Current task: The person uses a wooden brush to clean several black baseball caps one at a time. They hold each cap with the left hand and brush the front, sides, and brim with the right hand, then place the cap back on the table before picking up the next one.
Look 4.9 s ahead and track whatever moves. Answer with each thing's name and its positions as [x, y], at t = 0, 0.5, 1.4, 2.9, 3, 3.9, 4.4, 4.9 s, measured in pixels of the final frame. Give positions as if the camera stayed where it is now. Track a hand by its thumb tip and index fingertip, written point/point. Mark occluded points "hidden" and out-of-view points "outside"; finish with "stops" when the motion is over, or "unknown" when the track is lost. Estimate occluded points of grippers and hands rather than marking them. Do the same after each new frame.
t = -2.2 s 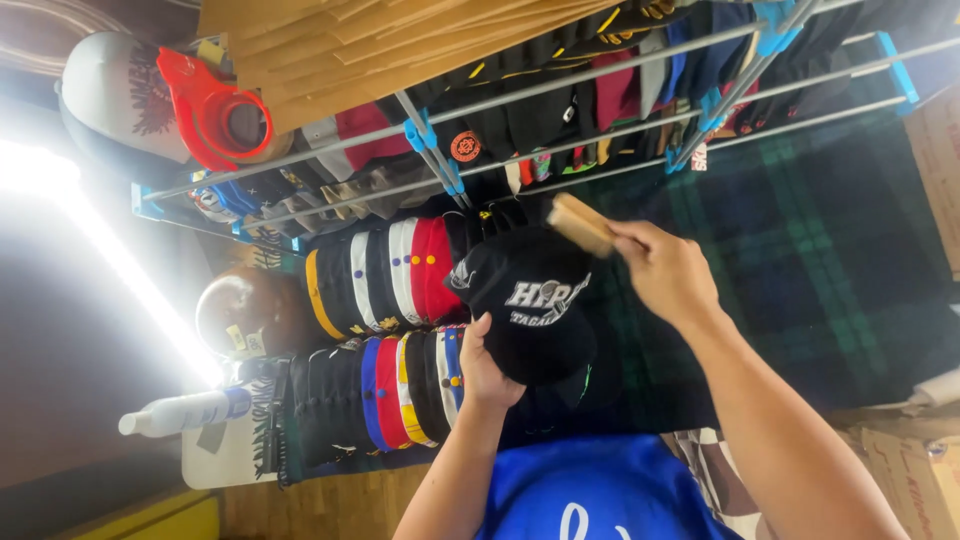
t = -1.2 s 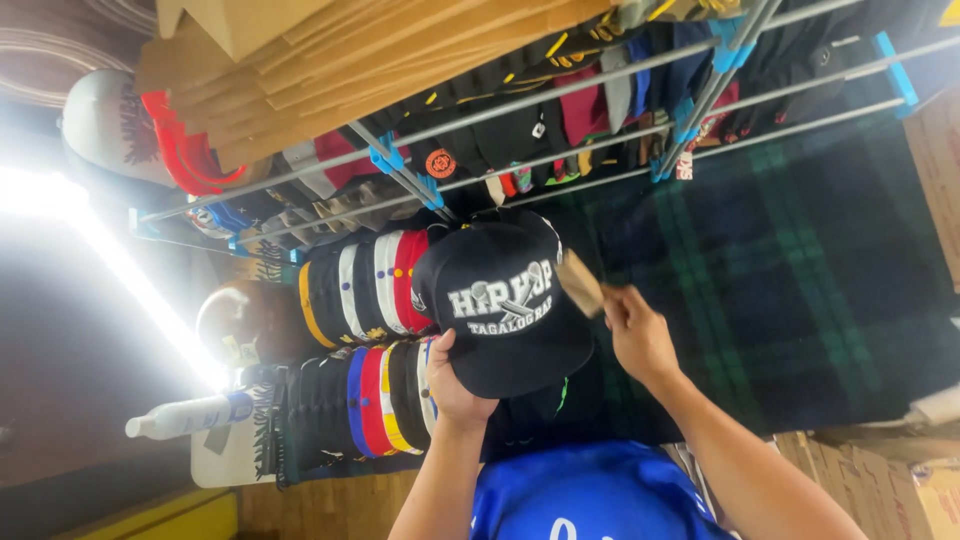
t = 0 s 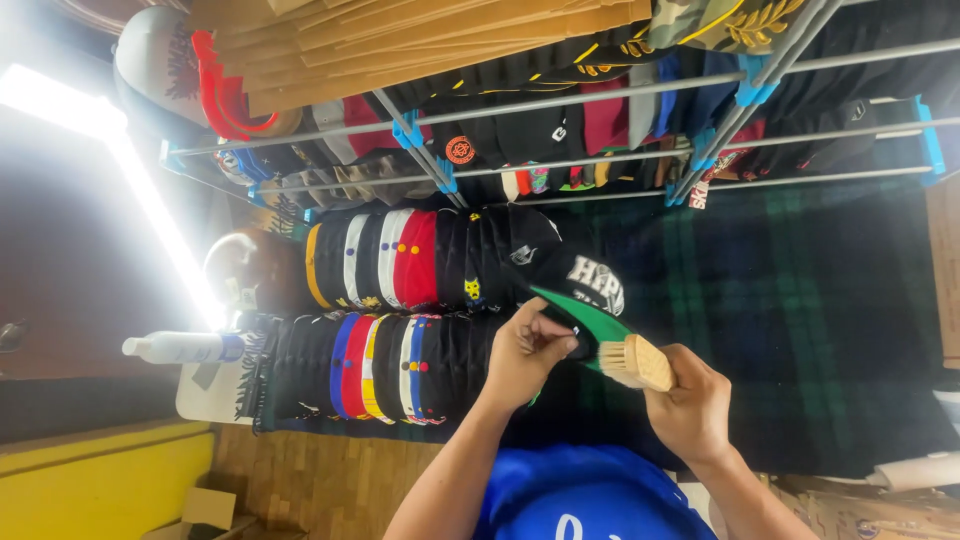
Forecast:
wooden brush: [645, 366] [695, 410] [658, 278] [580, 308] [597, 281] [524, 334] [619, 388] [718, 246]
black HIPHOP cap: [573, 297] [606, 300] [557, 300] [537, 292] [537, 296] [543, 283] [563, 301] [633, 327]
left hand: [573, 342]/[563, 307] [508, 292]/[523, 267] [511, 283]/[505, 285] [479, 281]/[543, 262] [478, 281]/[544, 263] [508, 279]/[522, 290] [531, 309]/[544, 306] [514, 333]/[587, 305]
right hand: [659, 375]/[652, 378] [681, 390]/[700, 377] [681, 296]/[693, 264] [598, 336]/[596, 295] [614, 314]/[615, 278] [555, 344]/[552, 318] [642, 312]/[619, 347] [664, 257]/[664, 264]

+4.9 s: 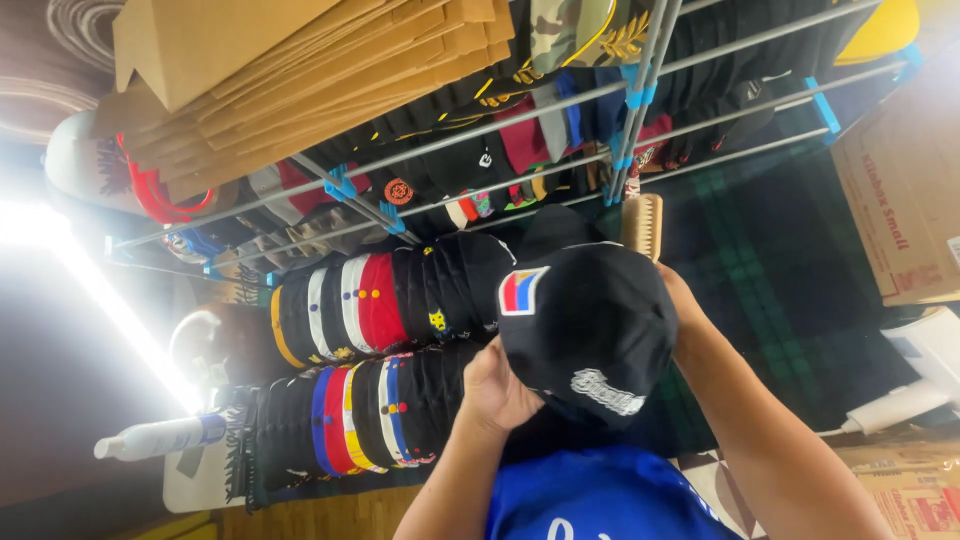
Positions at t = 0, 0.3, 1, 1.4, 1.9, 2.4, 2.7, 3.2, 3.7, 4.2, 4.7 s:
wooden brush: [645, 240] [657, 225] [588, 258] [584, 278] [647, 297] [671, 313] stops
black HIPHOP cap: [585, 330] [569, 348] [525, 313] [511, 321] [522, 335] [579, 377] [555, 336] [593, 345] [549, 373] [508, 383] [523, 400]
left hand: [472, 358]/[536, 318] [520, 359]/[539, 326] [537, 379]/[540, 343] [532, 381]/[540, 326] [521, 391]/[537, 339] [486, 374]/[523, 356] [456, 315]/[450, 293] [565, 413]/[589, 385] [529, 404]/[505, 364] [490, 414]/[471, 354] [492, 412]/[470, 353]
right hand: [603, 258]/[607, 265] [654, 243]/[640, 261] [611, 276]/[599, 251] [605, 296]/[596, 278] [655, 317]/[668, 309] [613, 306]/[592, 287] [608, 318]/[605, 303] [614, 336]/[623, 326] [582, 360]/[604, 336] [523, 352]/[543, 339] [540, 260]/[559, 265]

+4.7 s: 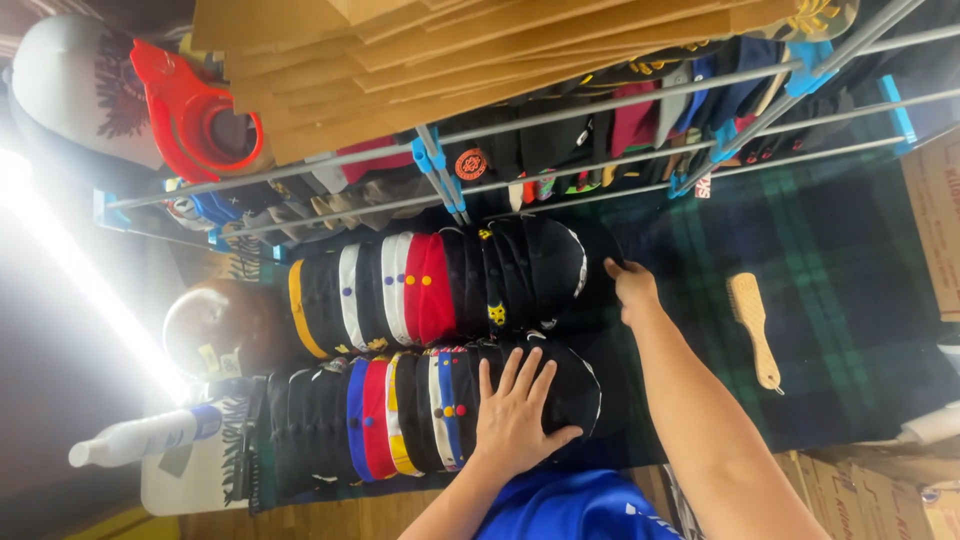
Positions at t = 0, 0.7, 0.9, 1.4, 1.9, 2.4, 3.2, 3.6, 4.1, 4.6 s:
wooden brush: [753, 330] [753, 330] [761, 317] [697, 320] [541, 436] [515, 399] [654, 352] [667, 360] [701, 318] [718, 321]
black HIPHOP cap: [567, 266] [642, 303] [630, 301] [578, 326] [512, 346] [489, 348] [489, 381] [549, 363] [590, 355] [600, 353]
left hand: [579, 427]/[552, 359] [574, 319]/[602, 308] [544, 320]/[589, 299] [498, 347]/[563, 320] [442, 354]/[500, 330] [421, 350]/[480, 333] [407, 352]/[460, 349] [463, 350]/[509, 341] [505, 353]/[537, 344] [514, 351]/[544, 339]
right hand: [607, 255]/[620, 260] [688, 368]/[668, 368] [724, 346]/[764, 330] [715, 343]/[720, 330] [571, 434]/[567, 428] [548, 403]/[544, 395] [677, 362]/[670, 353] [694, 368]/[684, 370] [739, 320]/[718, 320] [736, 320]/[718, 310]

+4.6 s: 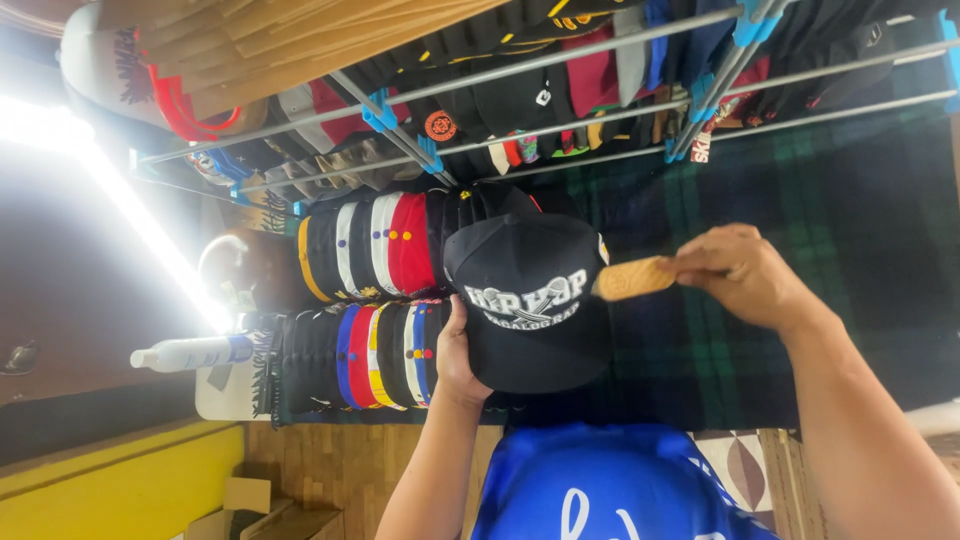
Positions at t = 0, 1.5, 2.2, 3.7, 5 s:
wooden brush: [645, 276] [509, 262] [555, 220] [622, 275] [549, 284]
black HIPHOP cap: [528, 300] [511, 288] [512, 282] [518, 279] [530, 307]
left hand: [456, 294]/[495, 288] [448, 288]/[508, 272] [446, 291]/[493, 271] [444, 282]/[491, 263] [488, 318]/[493, 289]
right hand: [673, 278]/[656, 267] [556, 276]/[536, 265] [591, 237]/[574, 219] [650, 287]/[642, 276] [597, 282]/[582, 263]

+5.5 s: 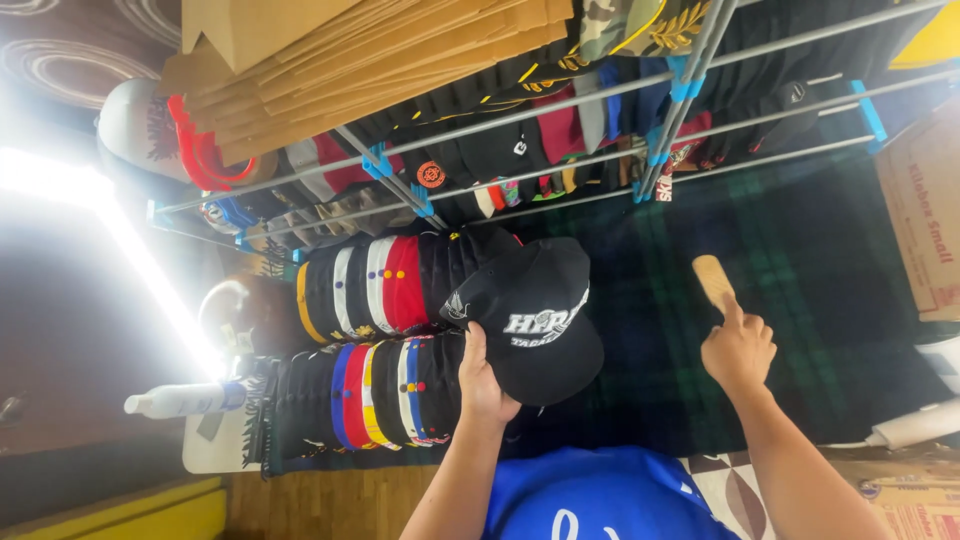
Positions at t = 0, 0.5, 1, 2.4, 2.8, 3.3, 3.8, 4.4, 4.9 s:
wooden brush: [720, 291] [731, 308] [731, 308] [705, 281] [592, 281] [619, 249] [528, 377] [568, 241] [535, 291]
black HIPHOP cap: [528, 318] [552, 319] [593, 371] [550, 318] [556, 320] [527, 333] [517, 307] [520, 313] [520, 300]
left hand: [472, 321]/[498, 293] [486, 327]/[524, 303] [552, 383]/[556, 353] [560, 345]/[553, 303] [573, 357]/[579, 319] [474, 315]/[478, 309] [462, 297]/[491, 314] [453, 281]/[529, 254] [460, 274]/[537, 249]
right hand: [716, 328]/[725, 297] [622, 329]/[588, 330] [630, 319]/[623, 317] [703, 294]/[721, 266] [610, 299]/[605, 293] [643, 259]/[631, 244] [558, 375]/[550, 370] [580, 264]/[584, 256] [549, 319]/[555, 304]

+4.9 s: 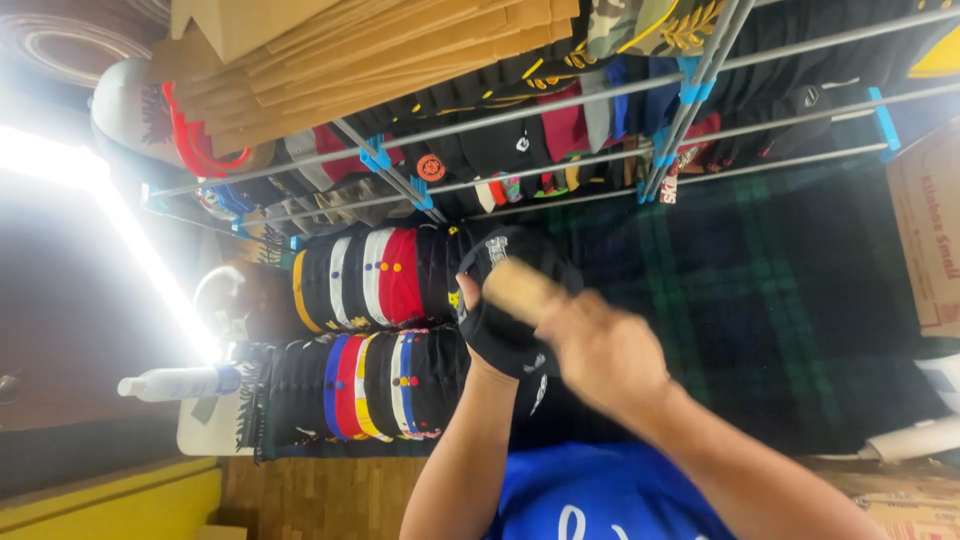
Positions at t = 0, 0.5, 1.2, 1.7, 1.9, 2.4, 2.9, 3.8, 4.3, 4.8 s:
wooden brush: [533, 297] [524, 350] [708, 305] [682, 326] stops
black HIPHOP cap: [518, 303] [519, 293] [516, 296] [555, 303] [573, 304] [594, 311] [600, 361] [530, 364] [537, 376] [537, 376]
black N.W.A cap: [506, 251] [506, 251] [506, 251] [506, 251] [506, 251] [506, 251] [506, 251] [506, 251] [499, 257] [526, 278]
left hand: [457, 274]/[537, 252] [455, 277]/[528, 250] [468, 307]/[498, 284] [486, 315]/[498, 287] [487, 318]/[491, 289] [542, 338]/[541, 294] [575, 352]/[540, 325] [531, 392]/[510, 335] [515, 399]/[506, 340] [521, 326]/[512, 311]
right hand: [545, 326]/[552, 312] [551, 359]/[559, 359] [704, 341]/[710, 304] [627, 318]/[618, 308] [654, 323]/[651, 308] [654, 330]/[649, 317] [645, 340]/[650, 323] [549, 305]/[561, 302] [556, 253]/[581, 260] [583, 325]/[591, 327]

